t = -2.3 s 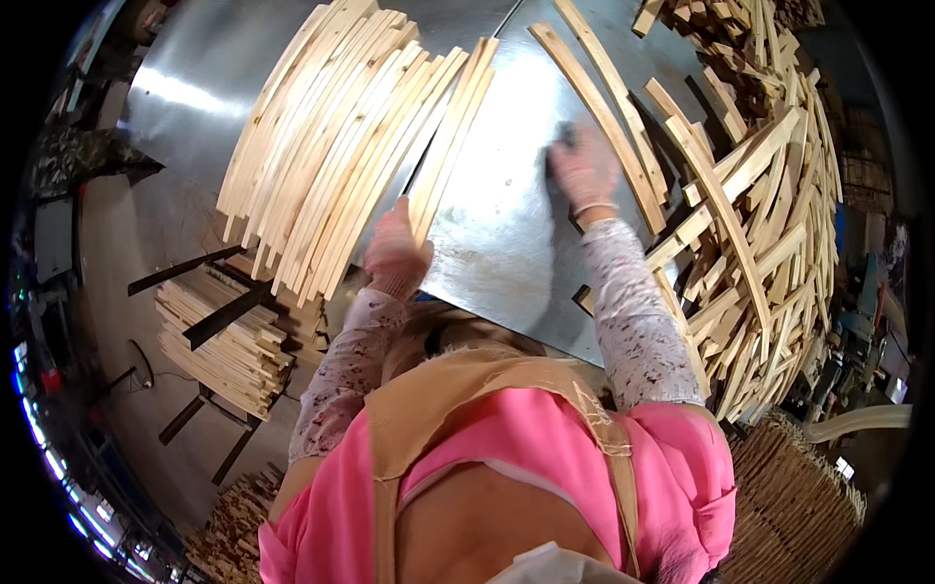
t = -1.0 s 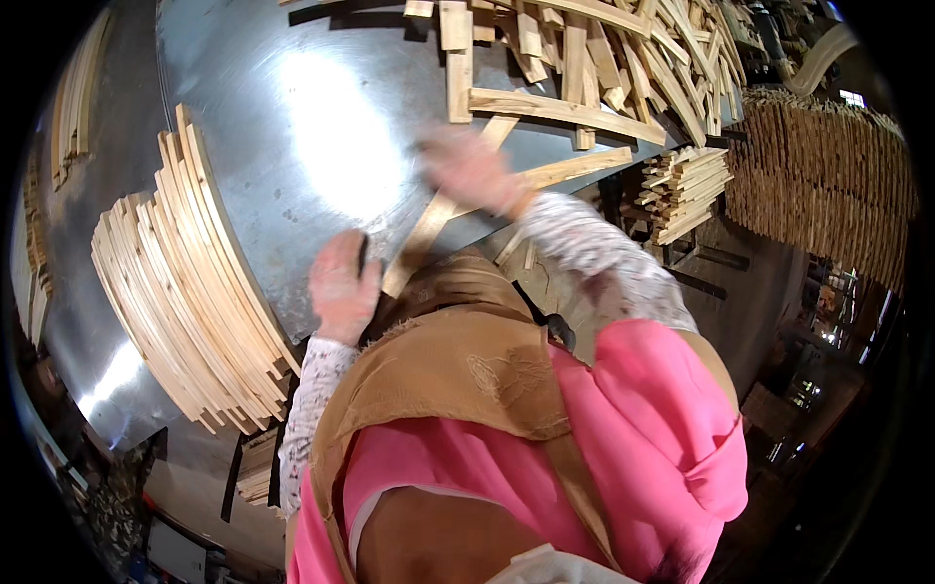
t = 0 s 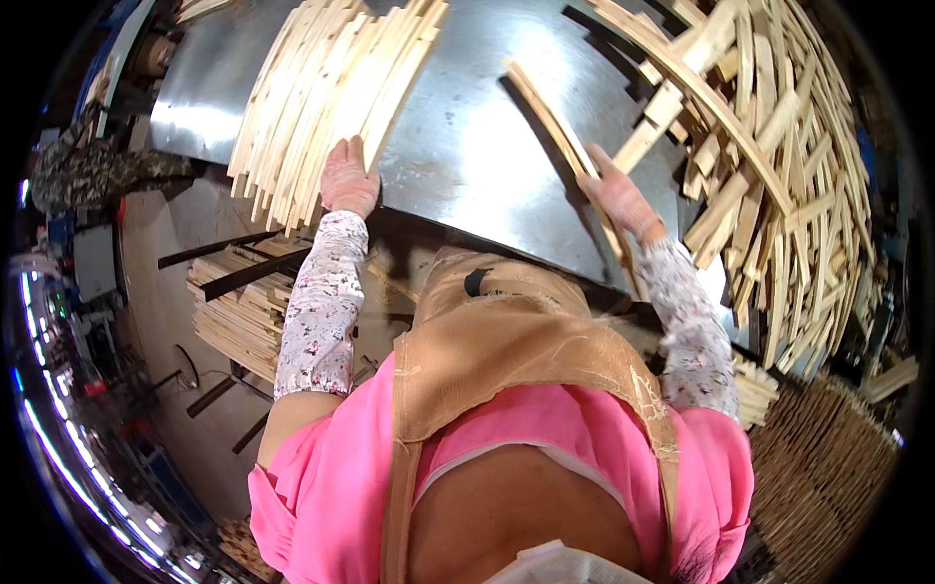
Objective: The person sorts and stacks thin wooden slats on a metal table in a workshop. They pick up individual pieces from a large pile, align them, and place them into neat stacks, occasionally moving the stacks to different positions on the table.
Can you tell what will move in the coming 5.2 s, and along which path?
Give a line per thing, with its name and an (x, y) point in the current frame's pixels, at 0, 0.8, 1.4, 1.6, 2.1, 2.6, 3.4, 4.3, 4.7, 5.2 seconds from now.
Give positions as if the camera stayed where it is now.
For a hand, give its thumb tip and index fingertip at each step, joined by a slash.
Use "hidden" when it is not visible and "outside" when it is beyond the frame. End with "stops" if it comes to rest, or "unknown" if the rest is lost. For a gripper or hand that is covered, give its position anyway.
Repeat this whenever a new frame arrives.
row of aligned curved wooden slats: (333, 102) (333, 102) (333, 102) (333, 102) (333, 102) (333, 102) (333, 102) (333, 102) (333, 102) (366, 117)
curved wooden slat: (701, 102) (683, 67) (431, 90) (428, 102) (422, 109) hidden hidden hidden hidden hidden
wide wooden slat: hidden (719, 56) (694, 55) (663, 70) (565, 83) (506, 78) (491, 77) (479, 109) (398, 101) hidden
narrow wooden slat: hidden (669, 123) (630, 120) (606, 149) (483, 106) (434, 129) (434, 129) (434, 129) hidden hidden
pale wooden slat: hidden hidden hidden (683, 33) (683, 33) (683, 33) (501, 86) (505, 112) (428, 107) hidden
small bunch of wooden slats: hidden hidden hidden hidden (653, 34) (653, 34) (658, 43) (537, 110) (472, 123) (459, 130)
left hand: (373, 170)/(354, 138) (485, 133)/(470, 111) (437, 159)/(404, 156) (470, 131)/(445, 111) (456, 169)/(437, 166) (526, 146)/(521, 152) (499, 139)/(487, 119) (490, 153)/(472, 152) (386, 195)/(388, 180) (408, 172)/(388, 153)
right hand: (581, 176)/(587, 156) (726, 148)/(737, 126) (647, 75)/(701, 88) (618, 114)/(653, 103) (559, 144)/(580, 135) (572, 97)/(560, 105) (664, 66)/(680, 42) (510, 158)/(525, 145) (443, 172)/(467, 154) (464, 29)/(477, 18)

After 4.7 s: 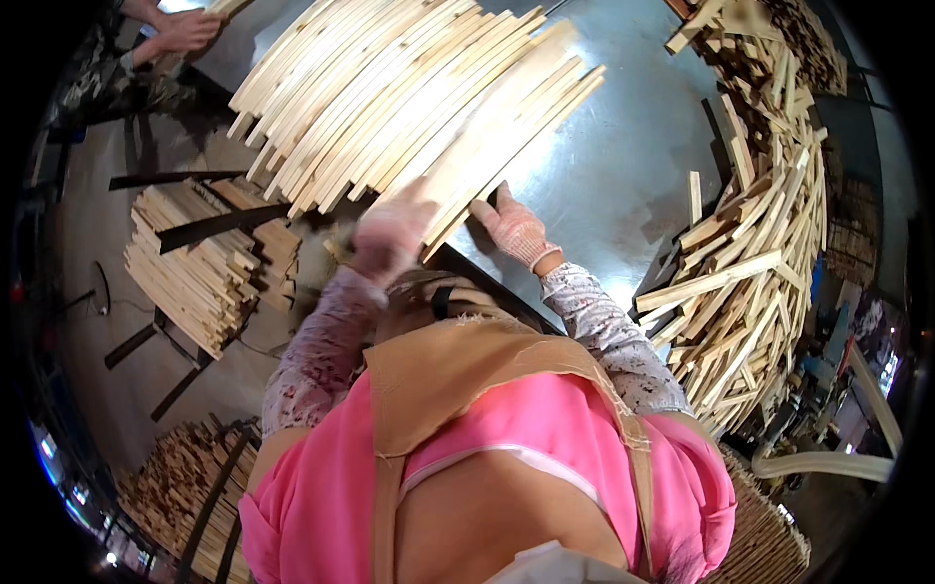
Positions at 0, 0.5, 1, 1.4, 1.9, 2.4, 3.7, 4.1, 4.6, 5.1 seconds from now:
row of aligned curved wooden slats: (402, 95) (415, 103) (422, 97) (422, 97) (422, 97) (422, 97) (422, 97) (422, 97) hidden hidden
small bunch of wooden slats: (514, 158) (500, 160) (497, 164) (513, 158) (578, 185) (490, 154) (490, 154) hidden hidden hidden
flat wooden slat: hidden hidden hidden (442, 115) (568, 195) (457, 26) hidden hidden hidden hidden
long pale wooden slat: hidden hidden hidden hidden hidden hidden (340, 39) (665, 137) (640, 458) (598, 468)
left hand: (429, 219)/(433, 201) (443, 191)/(427, 161) (475, 137)/(464, 120) (469, 90)/(448, 71) (575, 191)/(575, 173) (394, 72)/(375, 41) (343, 76)/(325, 51) (648, 181)/(642, 144) (648, 429)/(661, 414) (594, 376)/(600, 361)
right hand: (479, 204)/(499, 188) (552, 66)/(565, 58) (504, 85)/(518, 75) (504, 176)/(505, 182) (579, 164)/(573, 158) (592, 95)/(610, 66) (503, 230)/(509, 210) (599, 287)/(641, 243) (622, 448)/(622, 449) (590, 454)/(586, 455)

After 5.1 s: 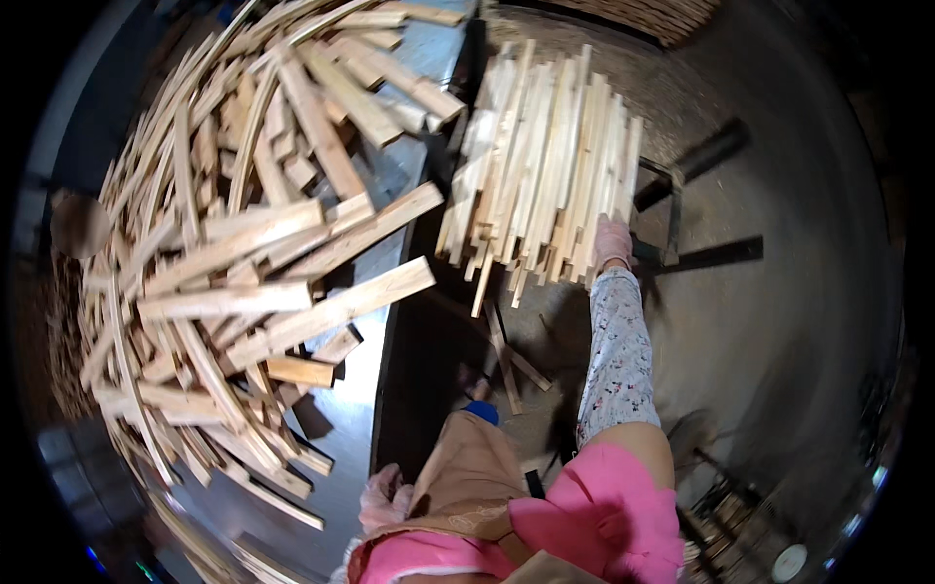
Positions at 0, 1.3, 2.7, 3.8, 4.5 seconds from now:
bundle of curved wooden slats: hidden (374, 575) (374, 575) (374, 575) (349, 579)
left hand: (407, 490)/(393, 471) outside outside outside outside
right hand: (603, 217)/(609, 215) outside/(323, 573) (261, 543)/(251, 523) outside outside/(234, 580)

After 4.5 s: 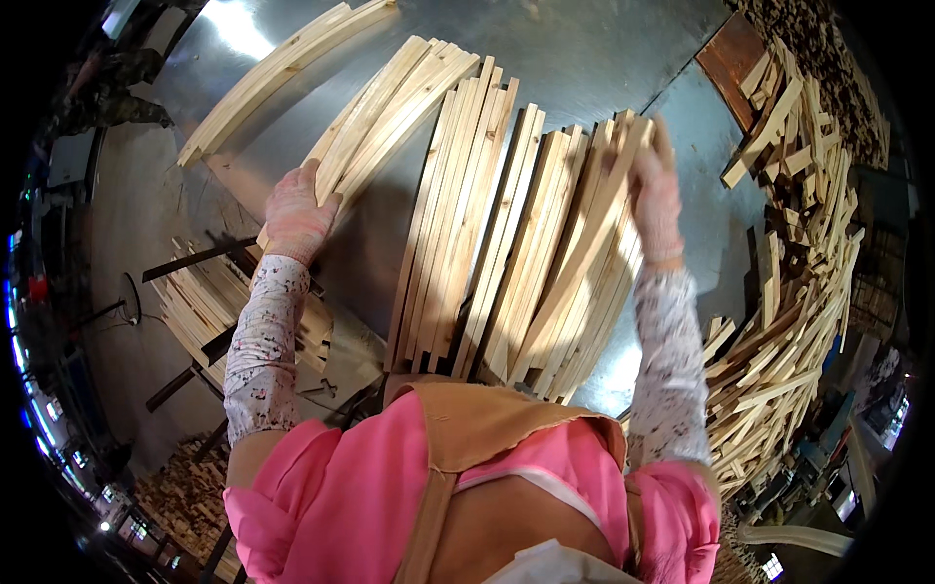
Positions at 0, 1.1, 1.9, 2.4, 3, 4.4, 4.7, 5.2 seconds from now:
row of aligned curved wooden slats: (504, 234) (504, 234) (572, 252) (637, 256) (499, 260) (439, 219) stops
curved wooden slat: (584, 245) (616, 275) hidden hidden hidden hidden hidden hidden
bundle of curved wooden slats: (373, 124) (385, 125) (336, 157) stops
flat tan wooden slat: hidden hidden hidden hidden hidden (517, 188) (528, 259) (478, 307)
left hand: (335, 195)/(310, 162) (326, 186)/(312, 136) (469, 173)/(482, 154) (449, 139)/(480, 103) (398, 256)/(399, 229) (458, 295)/(453, 262) (321, 203)/(283, 177) (345, 232)/(322, 184)
right hand: (633, 141)/(619, 131) (652, 231)/(671, 226) (672, 248)/(694, 222) (699, 294)/(747, 261) (542, 338)/(571, 312) (481, 225)/(475, 210) (542, 249)/(519, 245) (507, 303)/(501, 286)

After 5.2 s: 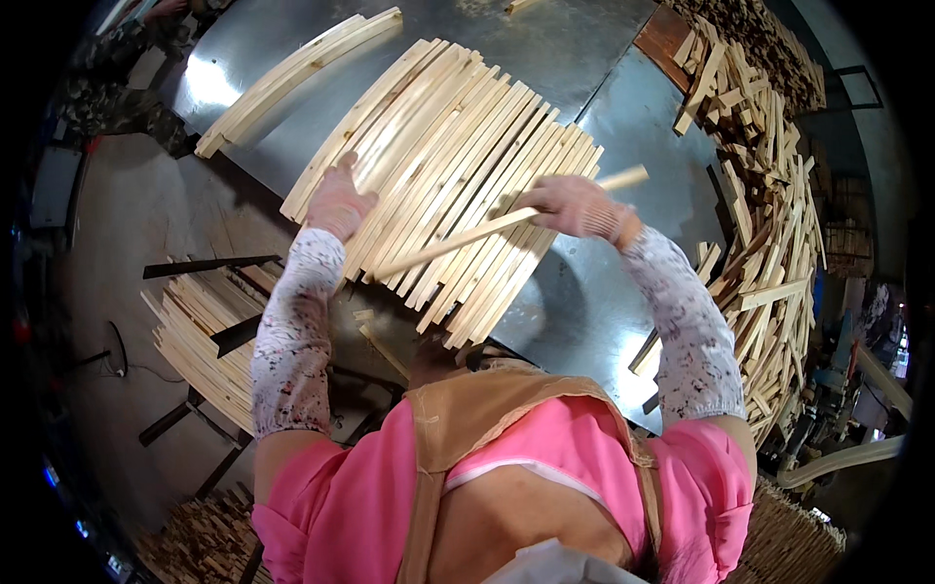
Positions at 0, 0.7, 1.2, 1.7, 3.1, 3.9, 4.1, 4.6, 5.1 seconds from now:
flat tan wooden slat: (511, 222) (414, 192) (444, 198) (394, 183) (171, 343) hidden hidden hidden hidden
wide curved wooden slat: hidden hidden hidden hidden hidden (361, 123) (277, 140) (472, 143) (759, 389)
left hand: (373, 192)/(347, 155) (393, 204)/(359, 168) (447, 234)/(411, 201) (397, 269)/(348, 234) (261, 244)/(261, 233) (337, 194)/(328, 181) (257, 180)/(262, 170) (331, 213)/(346, 197) (782, 431)/(782, 415)
right hand: (533, 220)/(524, 210) (545, 226)/(558, 202) (517, 257)/(539, 235) (494, 230)/(508, 218) (399, 171)/(406, 167) (416, 171)/(425, 179) (415, 169)/(423, 174) (518, 168)/(584, 149) (755, 387)/(770, 378)

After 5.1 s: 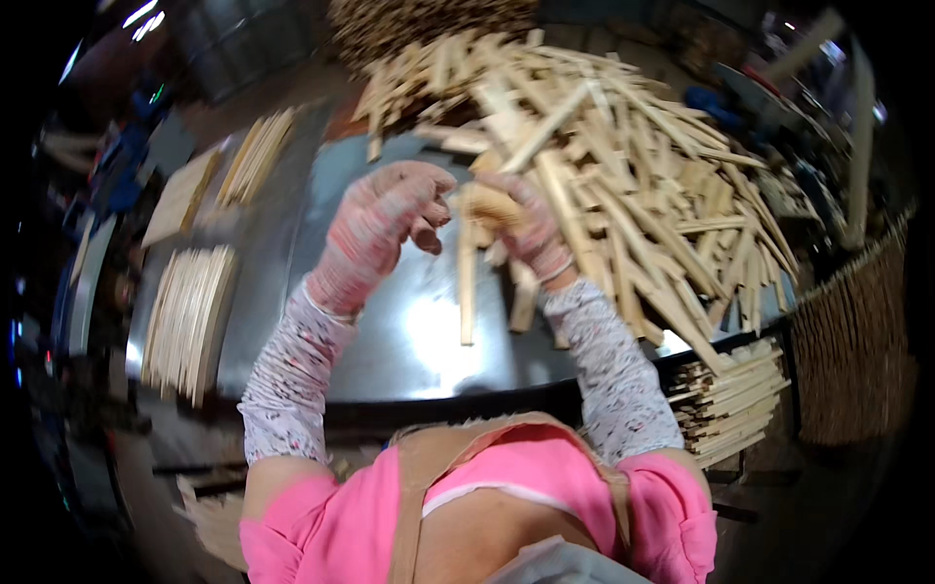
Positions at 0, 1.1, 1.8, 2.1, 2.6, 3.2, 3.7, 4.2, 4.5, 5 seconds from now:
wide curved wooden slat: (494, 201) (732, 410) hidden hidden hidden hidden hidden hidden hidden hidden
long curved pale slat: (552, 124) (552, 124) (552, 124) (529, 149) (452, 190) (462, 185) (424, 254) (412, 209) (430, 201) (375, 263)
long curved wooden slat: hidden hidden (573, 213) (573, 213) (573, 213) (568, 210) (492, 102) (424, 236) (439, 233) (375, 286)
thin curved wooden slat: hidden hidden hidden hidden hidden hidden hidden (540, 133) (447, 233) (383, 284)
left hand: (422, 185)/(441, 177) (586, 384)/(583, 371) (570, 244)/(563, 221) (487, 199)/(479, 189) (436, 292)/(427, 283) (486, 267)/(474, 257) (438, 323)/(444, 327) (413, 277)/(438, 283) (419, 248)/(452, 263) (387, 359)/(354, 337)
right hand: (482, 208)/(483, 180) (717, 421)/(716, 424) (739, 316)/(747, 307) (658, 253)/(667, 233) (637, 234)/(643, 210) (580, 287)/(595, 260) (530, 156)/(540, 133) (544, 182)/(557, 172) (517, 147)/(521, 141) (570, 168)/(582, 160)

